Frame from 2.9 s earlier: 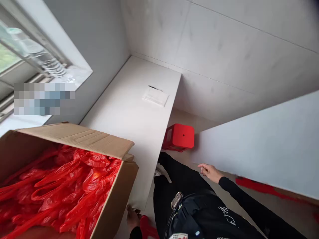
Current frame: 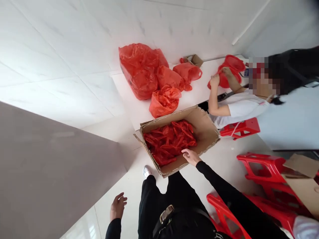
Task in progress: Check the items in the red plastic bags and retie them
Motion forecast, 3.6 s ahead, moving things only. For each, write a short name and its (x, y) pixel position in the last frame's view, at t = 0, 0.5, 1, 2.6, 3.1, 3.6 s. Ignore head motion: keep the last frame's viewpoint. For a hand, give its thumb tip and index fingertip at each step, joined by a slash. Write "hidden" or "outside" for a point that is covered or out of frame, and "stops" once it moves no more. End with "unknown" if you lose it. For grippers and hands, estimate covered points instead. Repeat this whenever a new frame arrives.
bunch of small red plastic bags: hidden (181, 143) (177, 146) (179, 137) (175, 141) hidden
left hand: (124, 193)/(124, 195) (174, 213)/(176, 218) (175, 157)/(173, 156) (181, 141)/(179, 142) (178, 143)/(186, 148) unknown
right hand: (181, 154)/(182, 153) (178, 149)/(177, 147) (183, 148)/(180, 147) (191, 131)/(190, 134) (189, 149)/(183, 149) (176, 130)/(174, 127)

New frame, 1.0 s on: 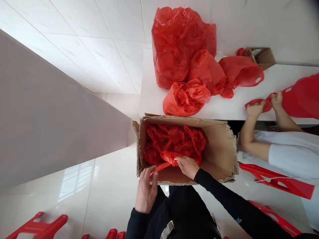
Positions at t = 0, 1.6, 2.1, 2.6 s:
bunch of small red plastic bags: (169, 158) (178, 149) (169, 154) hidden
left hand: (158, 173)/(158, 169) (179, 155)/(177, 153) (171, 157)/(177, 169) unknown
right hand: (178, 163)/(175, 160) (195, 154)/(192, 156) (178, 175)/(172, 171) (183, 136)/(183, 132)

